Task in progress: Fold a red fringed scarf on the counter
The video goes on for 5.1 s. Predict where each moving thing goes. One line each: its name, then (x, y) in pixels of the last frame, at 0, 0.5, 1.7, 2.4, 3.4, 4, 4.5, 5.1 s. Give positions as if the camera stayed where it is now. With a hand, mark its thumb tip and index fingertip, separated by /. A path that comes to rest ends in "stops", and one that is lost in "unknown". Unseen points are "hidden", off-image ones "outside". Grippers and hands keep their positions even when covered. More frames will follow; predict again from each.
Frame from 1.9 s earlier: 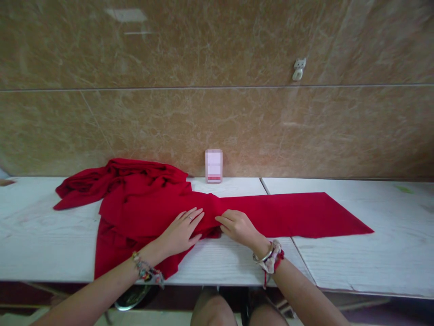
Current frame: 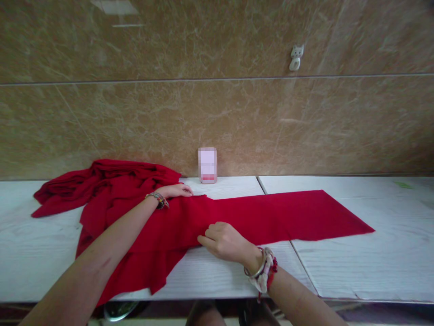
red fringed scarf: (200, 219) (198, 218) (197, 221) (201, 218) (216, 210) (231, 206) (243, 223) (214, 223)
left hand: (194, 197)/(192, 199) (206, 198)/(199, 198) (210, 197)/(210, 195) (216, 191)/(218, 188) (242, 177)/(240, 173) (324, 178)/(322, 169) (291, 203)/(293, 194) (258, 189)/(256, 187)
right hand: (201, 241)/(203, 243) (199, 241)/(201, 242) (207, 238)/(205, 237) (217, 238)/(216, 241) (251, 225)/(246, 221) (366, 212)/(359, 217) (350, 227)/(338, 226) (289, 222)/(281, 221)

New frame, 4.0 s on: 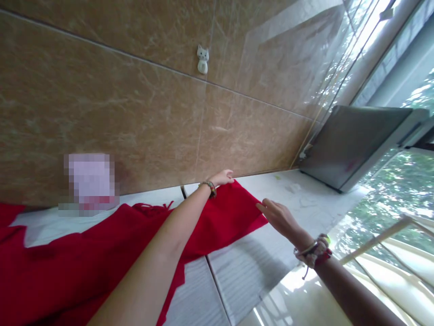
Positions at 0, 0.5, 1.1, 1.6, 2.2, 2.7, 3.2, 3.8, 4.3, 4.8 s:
red fringed scarf: (139, 237) (157, 257) (91, 289) (120, 284) (123, 286) (134, 282) (86, 261) (80, 265) (63, 283) (66, 281)
left hand: (236, 182)/(235, 174) (212, 212)/(215, 201) (177, 205)/(177, 202) (198, 211)/(199, 210) (206, 195)/(205, 194) (200, 206)/(207, 198) (166, 254)/(171, 229) (162, 265)/(172, 236) (162, 304)/(177, 270) unknown
right hand: (262, 208)/(258, 213) (254, 223)/(247, 224) (206, 240)/(199, 241) (223, 259)/(213, 260) (230, 249)/(218, 251) (228, 255)/(216, 254) (207, 209)/(209, 202) (198, 219)/(193, 210) (198, 236)/(192, 222) (220, 261)/(208, 254)

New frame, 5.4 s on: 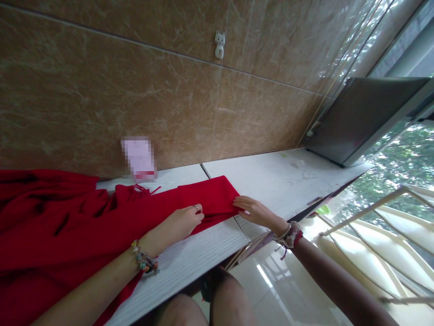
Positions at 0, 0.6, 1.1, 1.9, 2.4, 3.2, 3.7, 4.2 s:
red fringed scarf: (146, 219) (145, 220) (141, 218) (139, 217) (151, 224) (149, 227) (152, 227) (156, 230)
left hand: (198, 218)/(200, 223) (189, 222)/(208, 215) (195, 229)/(202, 222) (193, 211)/(185, 193) (163, 191)/(164, 192) (171, 190)/(171, 191) (172, 196)/(173, 191) (174, 191)/(178, 190)
right hand: (240, 210)/(230, 206) (245, 206)/(234, 205) (249, 207)/(237, 208) (214, 189)/(212, 182) (190, 198)/(188, 187) (197, 193)/(195, 185) (198, 193)/(195, 186) (198, 194)/(199, 185)

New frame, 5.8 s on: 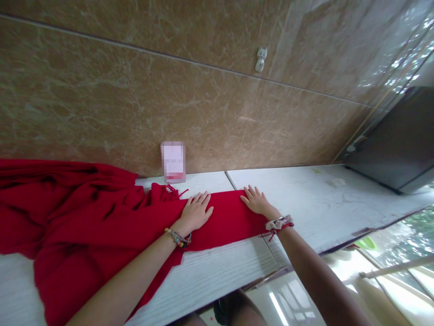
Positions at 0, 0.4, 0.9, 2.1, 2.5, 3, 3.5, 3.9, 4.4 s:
left hand: (211, 207)/(211, 197) (211, 208)/(210, 196) (211, 208)/(211, 196) (213, 209)/(215, 198) (227, 232)/(235, 229) (225, 232)/(228, 235) (221, 222)/(222, 226) (224, 223)/(229, 221) (224, 231)/(228, 228)
right hand: (241, 198)/(241, 190) (221, 212)/(219, 200) (241, 208)/(238, 196) (266, 218)/(263, 204) (266, 225)/(261, 209) (265, 224)/(260, 219) (269, 218)/(261, 216) (274, 221)/(261, 215) (275, 225)/(260, 213)

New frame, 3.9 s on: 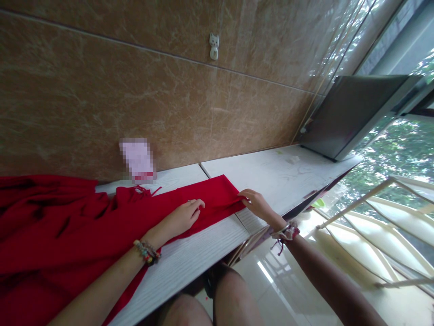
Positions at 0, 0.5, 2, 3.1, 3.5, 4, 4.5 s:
left hand: (200, 211)/(205, 209) (201, 218)/(205, 215) (203, 221)/(197, 201) unknown
right hand: (245, 200)/(234, 198) (246, 203)/(233, 196) (226, 190)/(224, 180) (233, 193)/(233, 192) (236, 192)/(233, 183) (234, 193)/(234, 184) (228, 189)/(221, 183)

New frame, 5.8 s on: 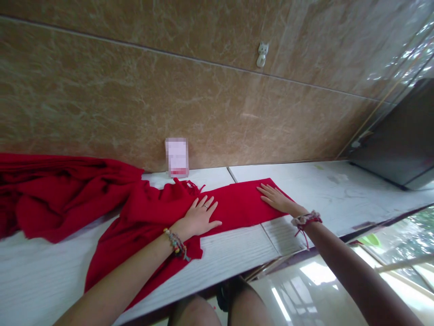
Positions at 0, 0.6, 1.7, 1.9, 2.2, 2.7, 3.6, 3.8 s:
red fringed scarf: (186, 208) (195, 218) (198, 216) (197, 217) (194, 217) (201, 199) (216, 198) (213, 190)
left hand: (221, 223)/(216, 203) (185, 229)/(195, 206) (176, 222)/(184, 224) (186, 230)/(188, 225) (151, 215)/(151, 189) (123, 181)/(111, 158) (170, 211)/(160, 179) (140, 184)/(122, 159)
right hand: (262, 198)/(254, 192) (209, 202)/(206, 190) (216, 229)/(205, 231) (213, 234)/(203, 229) (206, 236)/(196, 224) (223, 190)/(220, 188) (236, 181)/(234, 183) unknown

